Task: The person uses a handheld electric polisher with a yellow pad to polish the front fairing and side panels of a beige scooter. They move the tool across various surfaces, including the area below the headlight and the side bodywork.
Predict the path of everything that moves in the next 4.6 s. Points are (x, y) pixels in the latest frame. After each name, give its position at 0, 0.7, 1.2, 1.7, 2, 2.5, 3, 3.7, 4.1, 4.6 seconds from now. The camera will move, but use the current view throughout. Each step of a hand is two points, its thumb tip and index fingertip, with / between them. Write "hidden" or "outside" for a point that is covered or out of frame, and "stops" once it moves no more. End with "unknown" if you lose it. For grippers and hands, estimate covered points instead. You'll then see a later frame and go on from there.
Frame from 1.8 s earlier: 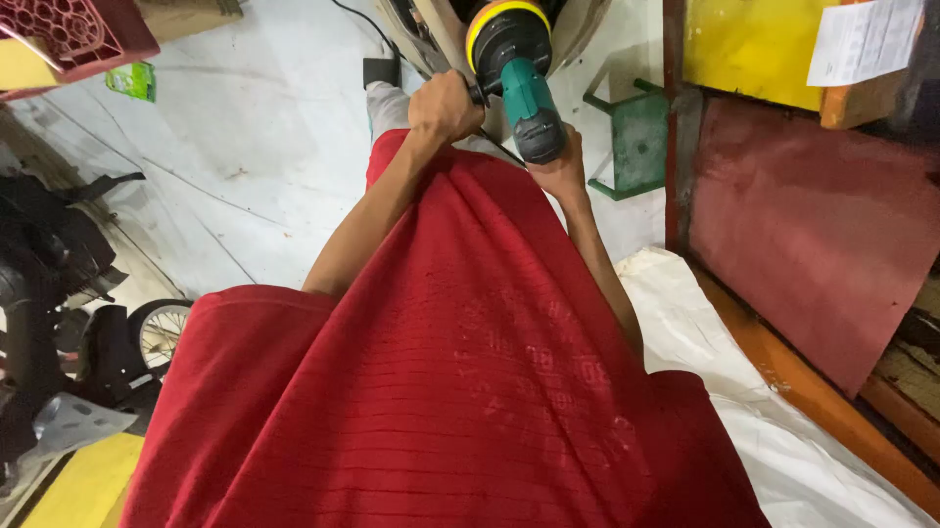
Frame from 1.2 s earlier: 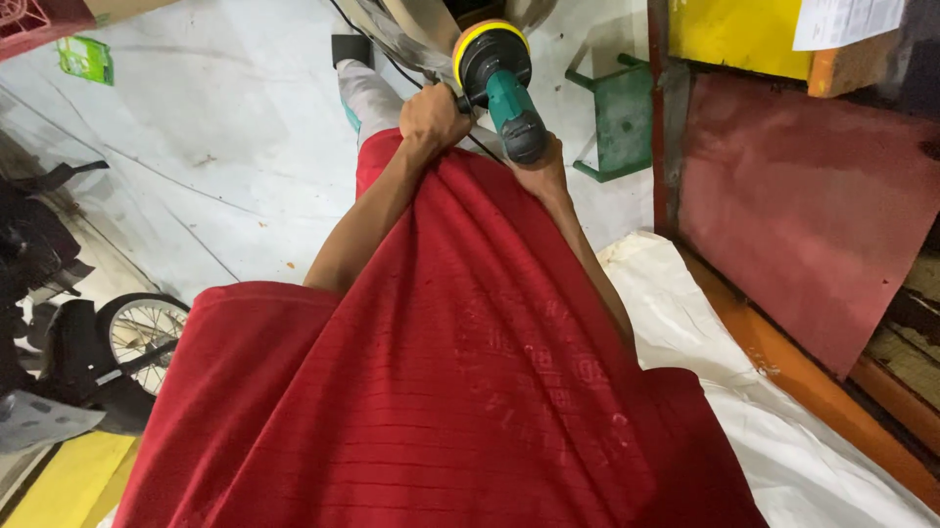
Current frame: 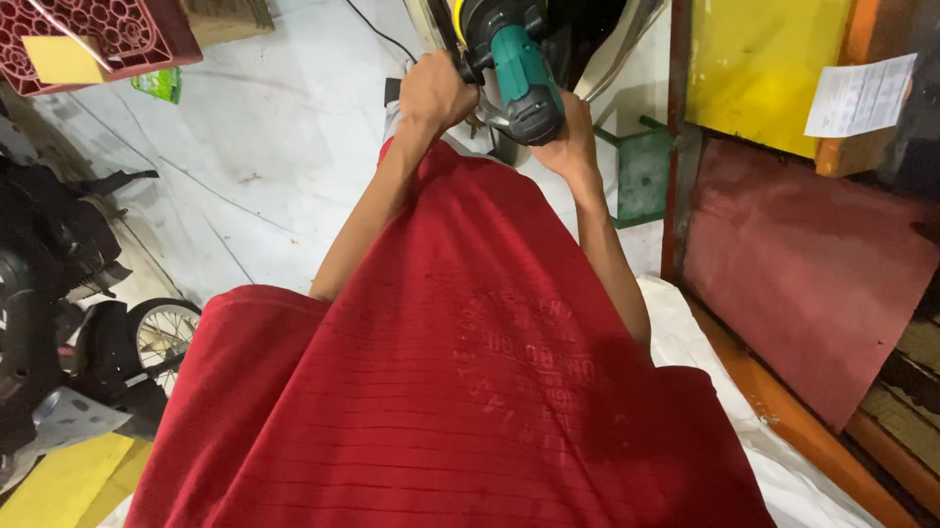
teal electric polisher with yellow pad: (511, 56) (540, 77) (532, 97) (523, 94) (499, 83) (474, 6) (472, 49) (483, 105) (488, 107) (524, 88)
left hand: (465, 82)/(450, 81) (493, 97)/(479, 95) (494, 115)/(482, 113) (486, 115)/(475, 109) (457, 113)/(446, 108) (431, 35)/(411, 43) (436, 83)/(413, 82) (442, 133)/(433, 128) (447, 130)/(437, 128) (478, 99)/(463, 98)
right hand: (517, 117)/(528, 107) (539, 136)/(550, 132) (533, 151)/(541, 146) (524, 149)/(534, 144) (509, 138)/(518, 135) (488, 72)/(509, 53) (485, 110)/(490, 106) (488, 153)/(499, 144) (491, 155)/(503, 154) (516, 147)/(534, 135)

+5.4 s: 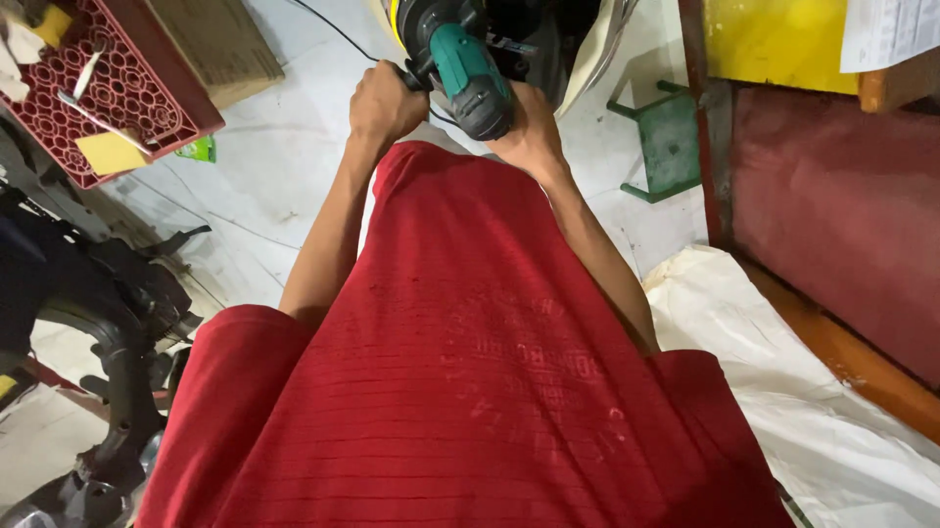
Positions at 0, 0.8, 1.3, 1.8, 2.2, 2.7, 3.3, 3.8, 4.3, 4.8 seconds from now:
teal electric polisher with yellow pad: (452, 53) (510, 99) (513, 116) (508, 116) (489, 86) (531, 108) (528, 142) stops
left hand: (421, 87)/(405, 95) (469, 122)/(453, 122) (476, 134)/(464, 135) (466, 139)/(456, 136) (447, 107)/(434, 107) (478, 121)/(465, 116) (496, 137)/(482, 127) (495, 136)/(479, 129) (493, 140)/(479, 129) (495, 132)/(483, 119)
right hand: (473, 115)/(485, 109) (513, 158)/(521, 150) (519, 166)/(528, 162) (514, 170)/(521, 166) (499, 144)/(511, 140) (519, 160)/(525, 153) (502, 185)/(501, 189) (497, 183)/(498, 185) (495, 183)/(502, 176) (501, 178)/(502, 182)

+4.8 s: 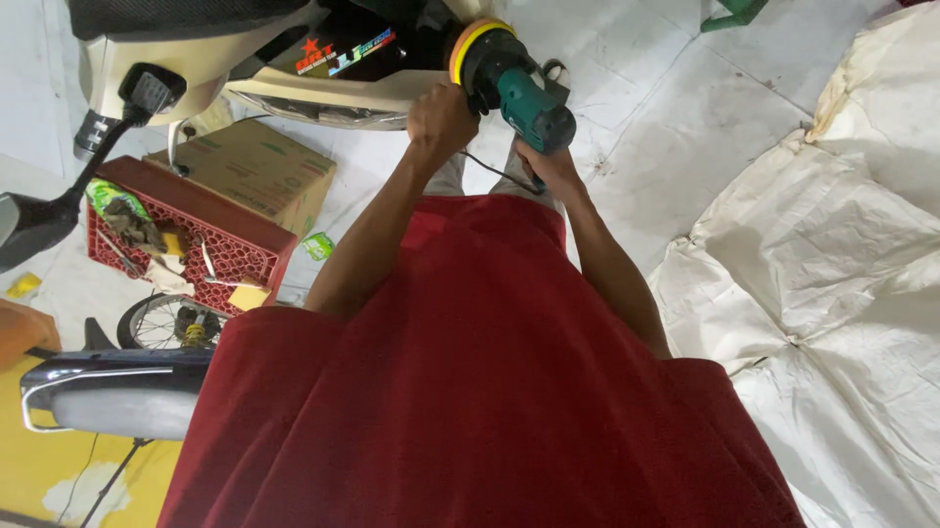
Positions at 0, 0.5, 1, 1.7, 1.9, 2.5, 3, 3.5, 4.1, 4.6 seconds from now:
teal electric polisher with yellow pad: (513, 85) (516, 87) (506, 89) (496, 84) (514, 60) (467, 67) (474, 44) (459, 66) (364, 94) (306, 83)
left hand: (473, 111)/(456, 106) (476, 112)/(461, 108) (469, 117)/(453, 115) (460, 113)/(442, 114) (473, 95)/(451, 86) (426, 105)/(412, 106) (432, 89)/(422, 92) (431, 115)/(422, 120) (397, 111)/(403, 114) (324, 124)/(324, 135)
right hand: (515, 143)/(520, 145) (518, 145)/(522, 153) (513, 149)/(519, 142) (509, 141)/(511, 108) (519, 128)/(527, 115) (488, 135)/(495, 97) (497, 117)/(508, 82) (496, 129)/(497, 100) (415, 126)/(409, 81) (370, 129)/(358, 99)

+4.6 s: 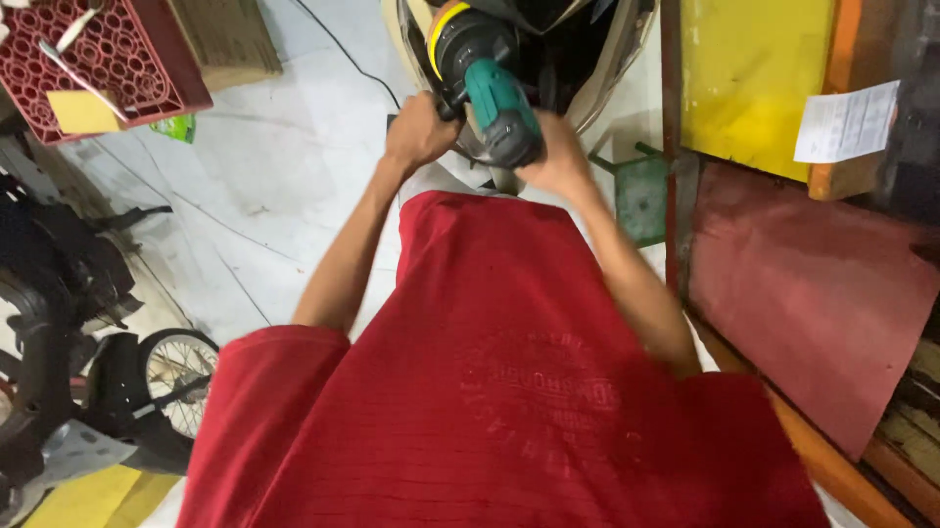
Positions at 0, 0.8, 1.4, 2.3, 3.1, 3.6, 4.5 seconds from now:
teal electric polisher with yellow pad: (483, 84) (580, 163) (535, 139) (560, 197) (532, 166) (543, 207) (506, 148)
left hand: (459, 115)/(441, 117) (539, 169)/(526, 154) (504, 160)/(484, 157) (529, 205)/(513, 198) (500, 182)/(481, 178) (514, 215)/(501, 204) (479, 163)/(456, 166)
right hand: (506, 155)/(512, 129) (559, 209)/(557, 210) (540, 201)/(553, 188) (549, 237)/(563, 217) (527, 224)/(539, 211) (540, 247)/(544, 240) (505, 211)/(524, 191)

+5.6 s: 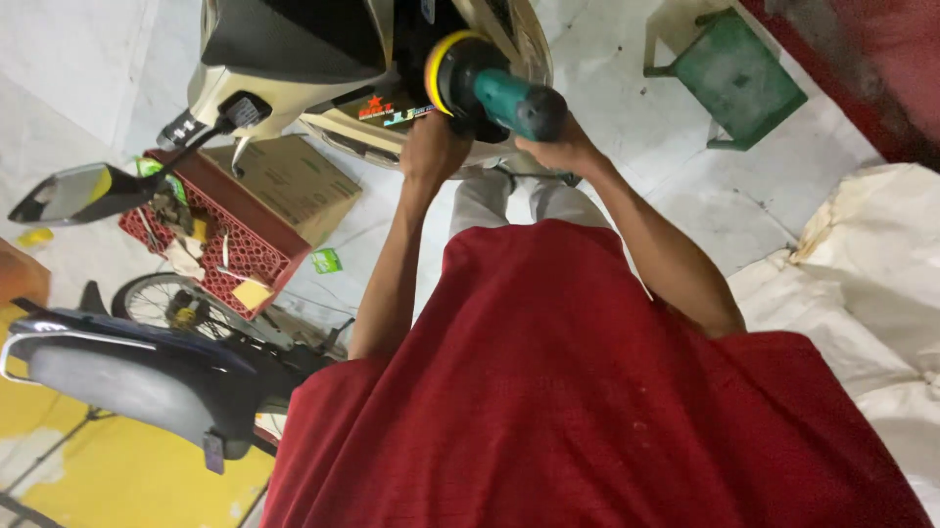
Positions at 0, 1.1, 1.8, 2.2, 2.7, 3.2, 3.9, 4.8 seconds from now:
teal electric polisher with yellow pad: (492, 88) (578, 172) (606, 232) (604, 297) (567, 284) (533, 241) (547, 71) (572, 88)
left hand: (472, 129)/(457, 128) (579, 207)/(574, 217) (625, 257)/(631, 265) (614, 329)/(623, 340) (566, 347)/(570, 352) (523, 318)/(521, 321) (534, 135)/(536, 137) (576, 140)/(556, 146)
right hand: (517, 138)/(523, 101) (628, 123)/(580, 123) (609, 88)/(643, 66) (645, 236)/(561, 242) (603, 307)/(590, 294) (588, 264)/(578, 267) (601, 116)/(609, 106) (621, 117)/(619, 79)

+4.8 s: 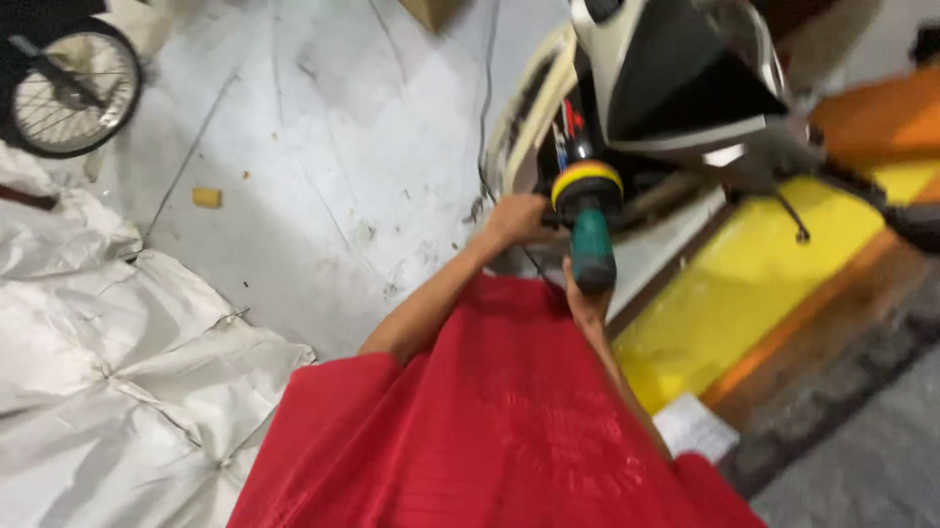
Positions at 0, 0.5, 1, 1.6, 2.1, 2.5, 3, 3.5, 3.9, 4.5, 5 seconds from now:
teal electric polisher with yellow pad: (589, 224) (592, 228) (604, 216) (595, 209) (601, 220) (589, 230) (565, 227) (560, 236) stops
left hand: (552, 235)/(541, 217) (555, 226)/(543, 217) (564, 208)/(549, 198) (555, 212)/(541, 202) (560, 215)/(546, 207) (546, 227)/(534, 219) (524, 236)/(510, 228) (520, 238)/(510, 232) stops
right hand: (568, 264)/(589, 255) (568, 266)/(573, 266) (576, 253)/(591, 244) (569, 254)/(586, 250) (579, 256)/(588, 254) (569, 267)/(581, 264) (552, 273)/(564, 273) (546, 274)/(560, 270) (545, 278)/(555, 280) (547, 277)/(554, 275) (547, 272)/(560, 269)

